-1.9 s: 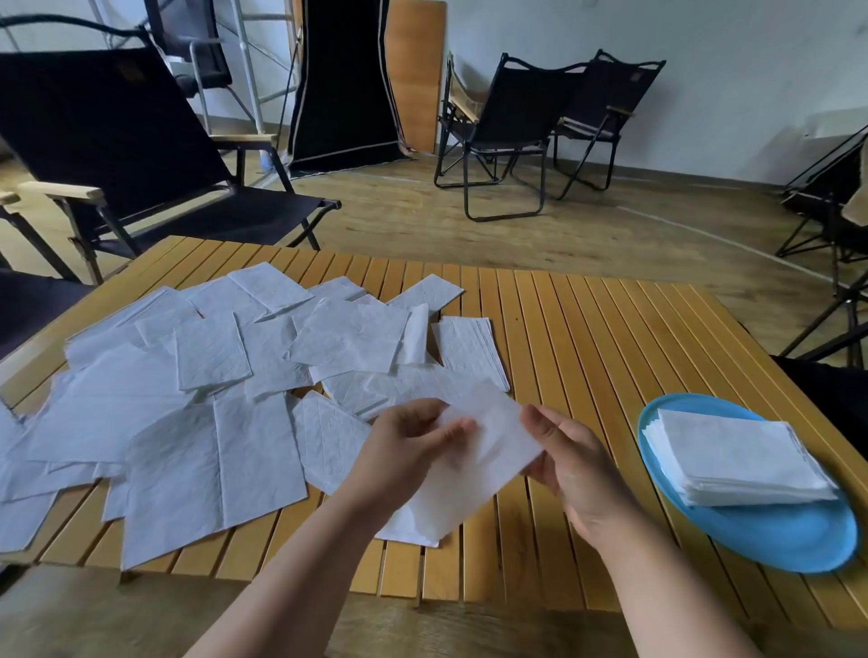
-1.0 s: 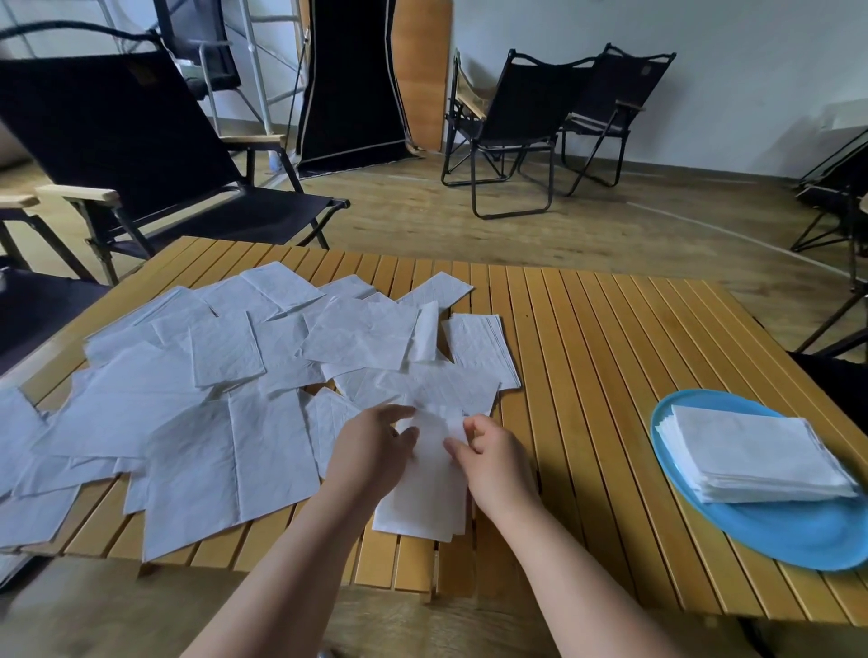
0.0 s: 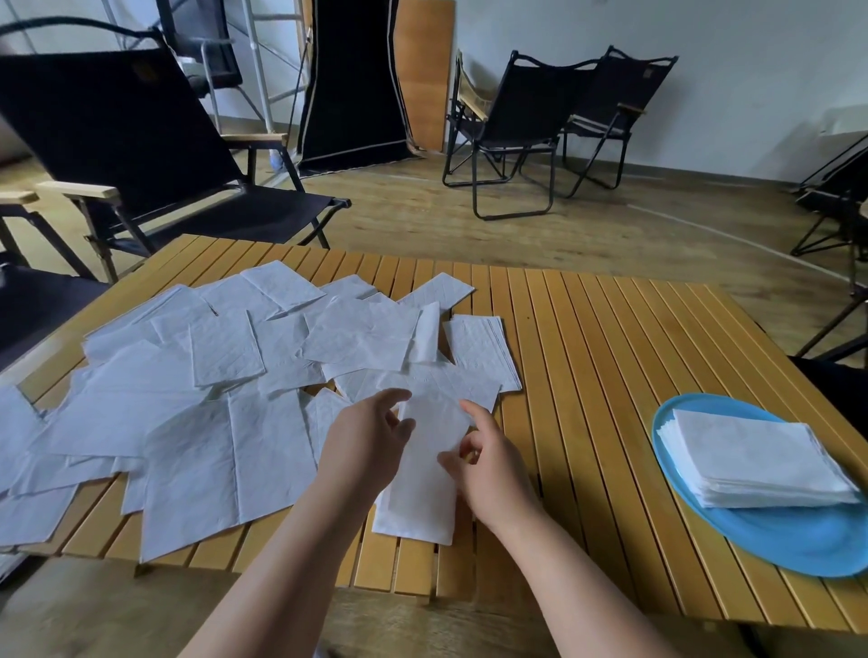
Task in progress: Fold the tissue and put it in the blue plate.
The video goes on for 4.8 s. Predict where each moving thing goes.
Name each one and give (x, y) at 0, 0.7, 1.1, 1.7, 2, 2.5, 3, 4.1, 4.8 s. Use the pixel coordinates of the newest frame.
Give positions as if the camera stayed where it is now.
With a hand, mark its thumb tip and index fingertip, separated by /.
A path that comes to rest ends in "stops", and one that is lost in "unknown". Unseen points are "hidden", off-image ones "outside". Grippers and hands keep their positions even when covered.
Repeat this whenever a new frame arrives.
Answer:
white tissue: (423, 468) (423, 471) (423, 472) (429, 472) (436, 474) (473, 487) (670, 409) (721, 457) (713, 450)
left hand: (407, 409)/(404, 378) (414, 433)/(396, 393) (416, 439)/(406, 441) (414, 442)/(400, 411) (418, 450)/(420, 426) (466, 460)/(477, 404) (636, 379)/(637, 377) (742, 453)/(747, 420) (730, 443)/(713, 402)
right hand: (439, 449)/(461, 398) (436, 464)/(459, 412) (439, 463)/(460, 413) (459, 444)/(476, 412) (470, 447)/(477, 422) (501, 434)/(498, 436) (752, 390)/(745, 429) (793, 442)/(783, 415) (792, 436)/(799, 409)

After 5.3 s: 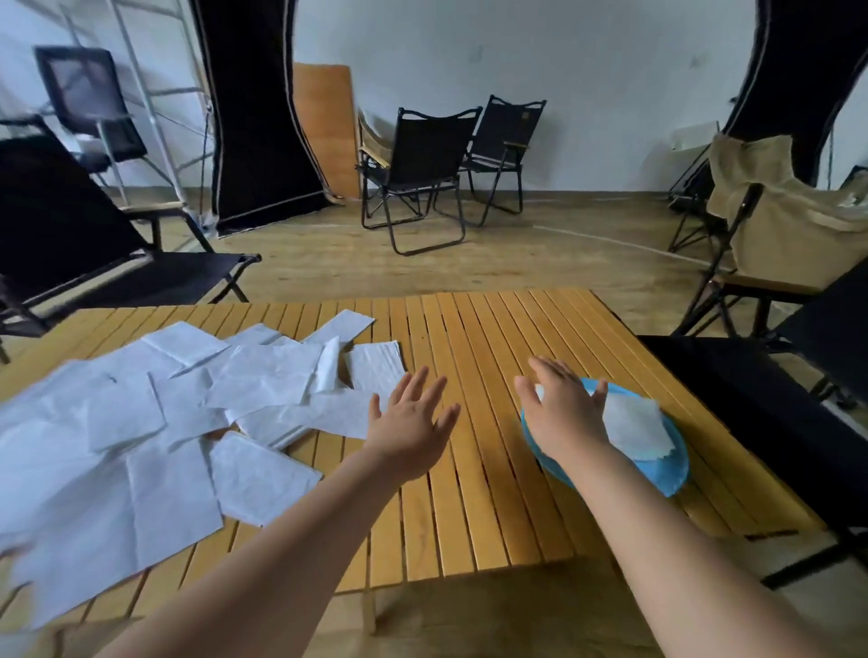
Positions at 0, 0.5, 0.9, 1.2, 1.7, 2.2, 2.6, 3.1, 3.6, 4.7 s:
white tissue: (262, 479) (262, 479) (262, 479) (252, 461) (293, 453) (329, 445) (349, 459) (357, 477) (338, 477) (420, 455)
left hand: (456, 402)/(445, 370) (326, 478)/(313, 430) (310, 482)/(318, 458) (283, 509)/(316, 458) (323, 449)/(317, 456) (304, 420)/(326, 423) (325, 441)/(334, 436) (344, 450)/(350, 450) (347, 455)/(356, 461) (395, 462)/(401, 456)
right hand: (521, 373)/(528, 356) (369, 419)/(380, 403) (351, 461)/(362, 435) (352, 471)/(358, 443) (355, 482)/(362, 446) (357, 453)/(358, 450) (371, 427)/(365, 437) (377, 446)/(379, 458) (363, 447)/(368, 462) (459, 407)/(461, 407)

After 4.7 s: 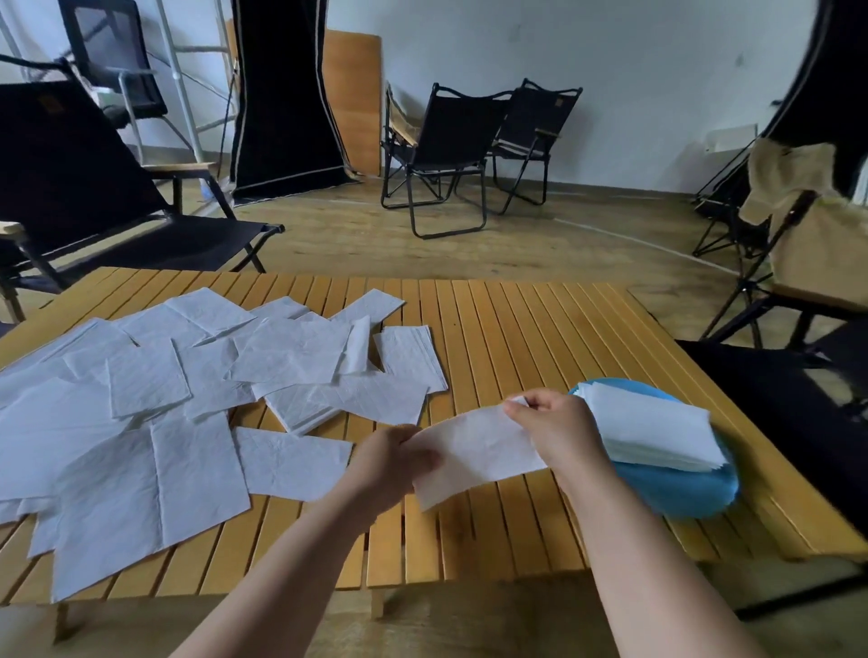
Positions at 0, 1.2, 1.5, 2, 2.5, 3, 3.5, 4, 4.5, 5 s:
white tissue: (477, 452) (675, 421) (645, 416) (533, 418) (462, 442) (462, 442) (462, 442) (462, 442) (462, 442) hidden
white tissue: (292, 464) (292, 464) (292, 464) (292, 464) (292, 464) (273, 453) (336, 442) (333, 421) (422, 402) (525, 413)
blue plate: (651, 454) (654, 455) (623, 451) (520, 455) stops
left hand: (435, 454)/(441, 447) (601, 401)/(599, 375) (576, 399)/(569, 377) (480, 413)/(469, 388) (360, 448)/(357, 414) (323, 477)/(335, 448) (337, 405)/(348, 412) (290, 388)/(312, 382) (372, 404)/(369, 384) (460, 406)/(472, 393)
right hand: (506, 401)/(506, 401) (695, 411)/(706, 414) (667, 408)/(676, 411) (560, 405)/(570, 405) (482, 384)/(490, 372) (403, 427)/(411, 402) (370, 460)/(378, 423) (376, 452)/(378, 445) (489, 402)/(497, 385) (568, 420)/(557, 411)

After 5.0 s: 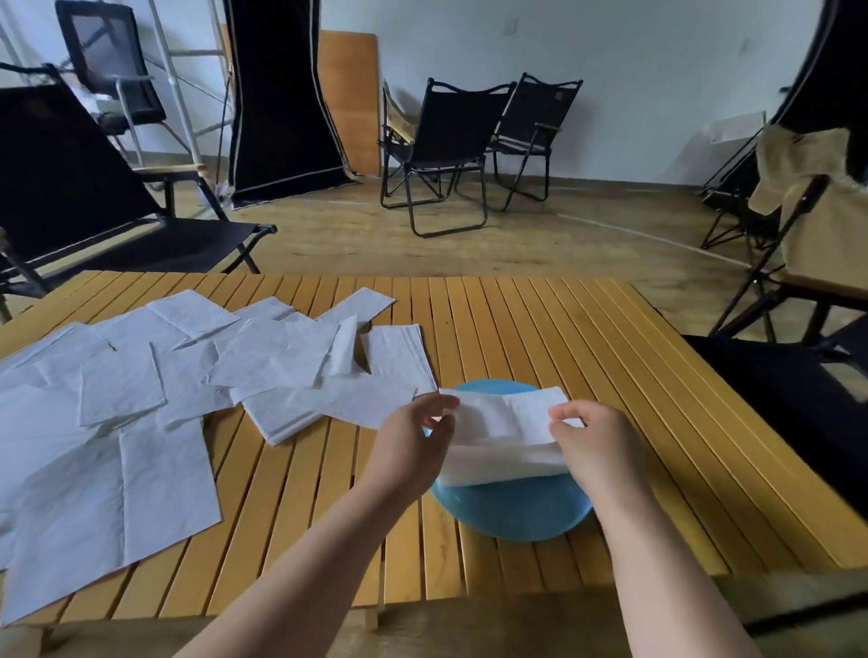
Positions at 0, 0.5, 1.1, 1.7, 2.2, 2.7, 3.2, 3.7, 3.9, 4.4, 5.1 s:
white tissue: (502, 418) (487, 429) (440, 394) (440, 394) (440, 394) (440, 394) (440, 394) hidden hidden hidden hidden
white tissue: (274, 353) (274, 353) (274, 353) (273, 353) (345, 377) (371, 429) (391, 446) (494, 413) (501, 424) (492, 432) (532, 436)
left hand: (444, 409)/(458, 394) (459, 426)/(471, 395) (393, 399)/(383, 362) (313, 397)/(313, 377) (335, 369)/(331, 344) (340, 369)/(338, 359) (359, 380)/(363, 396) (433, 381)/(435, 368) (450, 384)/(450, 383) (466, 419)/(478, 394) (323, 412)/(330, 390)
right hand: (563, 422)/(550, 413) (535, 418)/(535, 392) (493, 407)/(499, 390) (435, 413)/(435, 395) (396, 413)/(400, 385) (376, 401)/(377, 396) (398, 438)/(403, 444) (547, 392)/(550, 404) (559, 405)/(558, 415) (524, 408)/(534, 374) (410, 402)/(416, 365)

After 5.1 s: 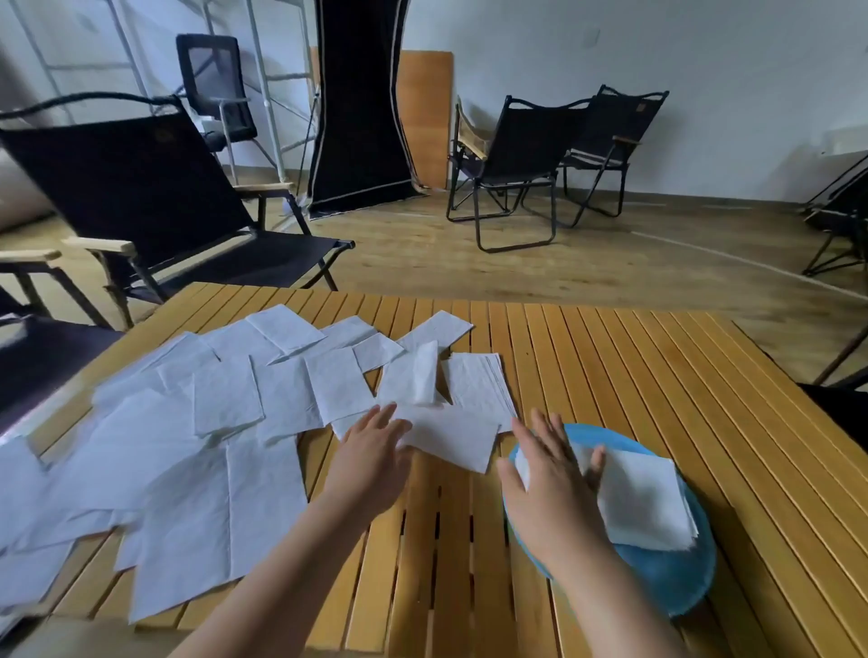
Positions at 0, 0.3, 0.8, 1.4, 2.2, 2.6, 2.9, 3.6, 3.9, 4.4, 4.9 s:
white tissue: (450, 436) (429, 426) (409, 461) (479, 451) (621, 482) (631, 481) (601, 486) stops
white tissue: (224, 516) (224, 516) (224, 516) (224, 516) (224, 516) (224, 516) (224, 516) (224, 516) (208, 507) (235, 479) (363, 456)
left hand: (409, 443)/(415, 420) (406, 453)/(425, 432) (408, 450)/(414, 439) (442, 441)/(439, 432) (555, 469)/(554, 437) (579, 470)/(573, 439) (539, 457)/(534, 421) (260, 569)/(272, 475) (256, 548)/(273, 503) (240, 495)/(256, 487) (357, 426)/(372, 442)
right hand: (504, 447)/(509, 406) (444, 477)/(444, 441) (468, 464)/(481, 414) (522, 439)/(521, 443) (663, 482)/(673, 463) (690, 486)/(688, 460) (666, 461)/(675, 428) (313, 511)/(326, 459) (297, 528)/(307, 476) (319, 524)/(325, 477) (447, 453)/(443, 443)

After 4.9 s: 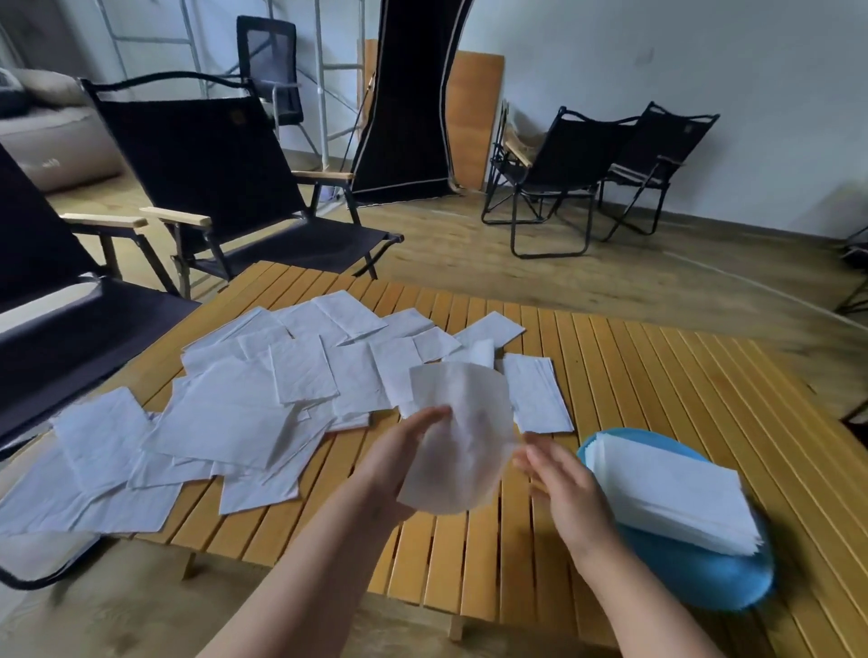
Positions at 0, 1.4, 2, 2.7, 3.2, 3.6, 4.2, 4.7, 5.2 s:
white tissue: (458, 437) (534, 479) (675, 448) (708, 485) (692, 487) (674, 479) stops
white tissue: (397, 368) (397, 368) (397, 368) (397, 368) (397, 368) (397, 368) (397, 368) (416, 372) (486, 445)
left hand: (457, 409)/(455, 427) (482, 461)/(482, 460) (584, 417)/(599, 411) (641, 444)/(621, 411) (641, 467)/(636, 437) (572, 445)/(565, 410) (399, 413)/(404, 404) (415, 401)/(416, 388) (469, 393)/(476, 389)
right hand: (529, 444)/(519, 435) (565, 466)/(571, 467) (729, 440)/(724, 427) (745, 488)/(749, 463) (712, 473)/(700, 452) (678, 445)/(675, 418) (527, 458)/(525, 429) (496, 458)/(495, 426) (534, 430)/(530, 421)

